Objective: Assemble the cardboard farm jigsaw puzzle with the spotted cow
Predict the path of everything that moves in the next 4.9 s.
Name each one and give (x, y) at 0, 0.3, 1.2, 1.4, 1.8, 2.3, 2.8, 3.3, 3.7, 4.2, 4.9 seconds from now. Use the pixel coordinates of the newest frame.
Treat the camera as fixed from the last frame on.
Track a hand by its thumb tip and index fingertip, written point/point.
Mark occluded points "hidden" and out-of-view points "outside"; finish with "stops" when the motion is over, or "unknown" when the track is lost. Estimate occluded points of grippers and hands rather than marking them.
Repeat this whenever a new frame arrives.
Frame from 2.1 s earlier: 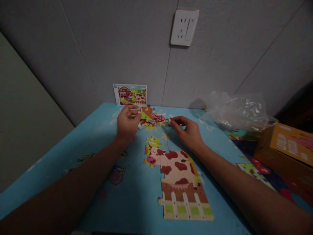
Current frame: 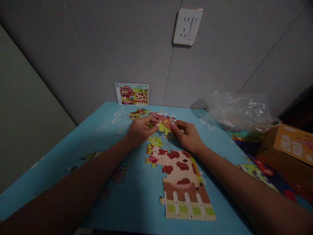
green and orange-brown puzzle piece: (165, 125) (166, 125) (176, 121) (176, 121) (176, 121) (175, 121) hidden hidden hidden hidden hidden
red and orange striped puzzle piece: hidden hidden hidden hidden (147, 116) (150, 112) (173, 119) (175, 122) (175, 121) hidden hidden
red, blue and orange barn puzzle piece: hidden hidden hidden hidden hidden hidden hidden (141, 120) (137, 114) (165, 122) (174, 118)
left hand: (158, 127)/(158, 125) (153, 122)/(153, 120) (147, 124)/(144, 119) (146, 123)/(142, 117) (142, 123)/(141, 115) (144, 116)/(145, 112) (149, 120)/(150, 115) (147, 124)/(147, 120) (140, 115)/(139, 113) (159, 128)/(161, 116) (143, 120)/(140, 113)
right hand: (171, 125)/(175, 135) (172, 124)/(176, 134) (182, 121)/(181, 123) (183, 122)/(181, 123) (183, 123)/(181, 124) (177, 123)/(176, 124) (176, 121)/(178, 129) (181, 120)/(182, 128) (177, 122)/(177, 128) (169, 124)/(171, 134) (180, 120)/(178, 124)

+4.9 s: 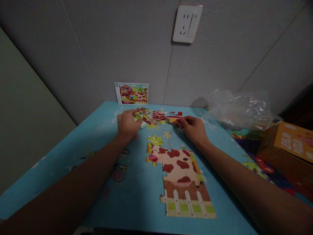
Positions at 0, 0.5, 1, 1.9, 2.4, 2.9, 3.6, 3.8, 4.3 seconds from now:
white and red puzzle piece: (144, 124) (142, 123) (141, 121) (174, 118) (179, 118) stops
green puzzle piece with white tabs: hidden hidden hidden hidden (135, 117) (144, 120) (163, 128) (166, 130) (169, 138)
left hand: (143, 119)/(140, 113) (146, 126)/(140, 120) (143, 125)/(139, 120) (143, 117)/(144, 114) (140, 121)/(132, 118) unknown
right hand: (180, 119)/(178, 123) (182, 122)/(181, 119) (181, 122)/(180, 120) (179, 119)/(179, 126) (183, 119)/(185, 126) (183, 119)/(184, 126) (170, 126)/(169, 128) (171, 128)/(172, 131) (173, 135)/(175, 138)

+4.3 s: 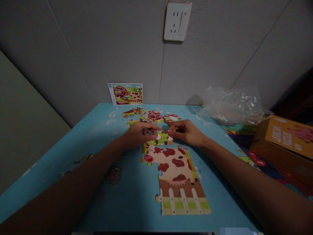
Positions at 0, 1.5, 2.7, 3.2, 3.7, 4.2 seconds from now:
green puzzle piece with white tabs: (164, 138) (177, 141) (177, 142) (178, 143) (178, 143) (176, 145)
left hand: (157, 137)/(161, 131) (159, 146)/(165, 140) (162, 163)/(173, 151) (162, 163)/(172, 151) (155, 144)/(159, 146) (155, 143)/(158, 145)
right hand: (168, 134)/(170, 137) (181, 140)/(183, 140) (181, 143)/(188, 140) (178, 147)/(191, 147) (175, 143)/(191, 143) (169, 141)/(186, 142)

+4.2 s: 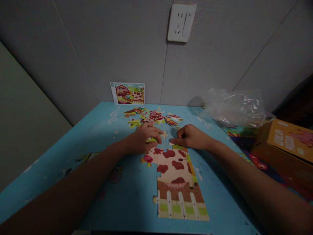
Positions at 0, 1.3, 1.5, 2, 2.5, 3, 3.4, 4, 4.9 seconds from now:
green and cow-spotted puzzle piece: hidden hidden hidden hidden hidden hidden (140, 119) (128, 108) (162, 126)
left hand: (155, 144)/(159, 147) (136, 130)/(136, 120) (139, 129)/(138, 122) (137, 128)/(136, 118) (147, 127)/(144, 124) (147, 127)/(144, 121) (143, 126)/(142, 115) (128, 109)/(126, 105) (158, 131)/(157, 121)
right hand: (170, 143)/(186, 144) (170, 139)/(182, 143) (170, 138)/(181, 143) (169, 138)/(180, 143) (168, 138)/(179, 143) (168, 138)/(179, 143) (168, 138)/(179, 143) (168, 138)/(179, 143) (166, 132)/(173, 138)

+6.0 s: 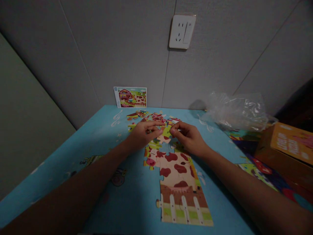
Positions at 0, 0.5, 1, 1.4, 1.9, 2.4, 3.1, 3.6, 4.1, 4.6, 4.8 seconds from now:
green and cow-spotted puzzle piece: (166, 133) (165, 132) (167, 130) (166, 128) (164, 131) (164, 133) (154, 178) (150, 176) stops
left hand: (162, 132)/(165, 128) (161, 134)/(161, 125) (160, 132)/(159, 131) (159, 131)/(157, 130) (159, 134)/(164, 124) (159, 139)/(165, 129) (160, 180)/(151, 170) (155, 176)/(159, 165) (159, 165)/(158, 163) (158, 169)/(157, 168) (159, 162)/(158, 161)
right hand: (171, 130)/(173, 135) (167, 136)/(171, 142) (174, 124)/(177, 135) (174, 126)/(177, 137) (172, 129)/(176, 138) (171, 132)/(176, 142) (166, 151)/(172, 155) (166, 150)/(169, 153) stops

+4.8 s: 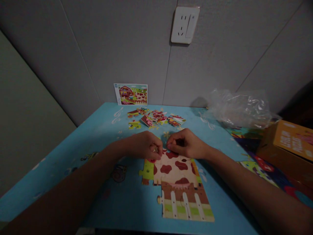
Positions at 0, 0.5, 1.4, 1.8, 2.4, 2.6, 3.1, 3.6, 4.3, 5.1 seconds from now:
white and red puzzle piece: (177, 119) (177, 118) (165, 125) (178, 116) (174, 119) (174, 119) (174, 119) hidden hidden hidden
pink and brown pig puzzle piece: (147, 121) (147, 121) (145, 119) (145, 119) (147, 119) (163, 121) (180, 117) (176, 119) (169, 123) hidden
brown and yellow-green puzzle piece: (134, 113) (134, 113) (134, 113) (134, 113) (134, 113) (134, 113) (134, 112) (132, 112) (140, 109) (164, 125)
left hand: (160, 159)/(159, 158) (160, 146)/(159, 147) (161, 131)/(163, 121) (146, 122)/(149, 114) (144, 118)/(147, 118) (154, 121)/(158, 121) (128, 114)/(132, 110) (126, 115)/(126, 111) (144, 114)/(138, 106) (160, 127)/(166, 114)
right hand: (168, 149)/(170, 152) (179, 122)/(181, 116) (171, 131)/(170, 123) (181, 121)/(183, 118) (173, 124)/(172, 120) (169, 128)/(166, 118) (183, 117)/(184, 115) (182, 118)/(183, 119) (168, 128)/(166, 119) (170, 123)/(168, 115)

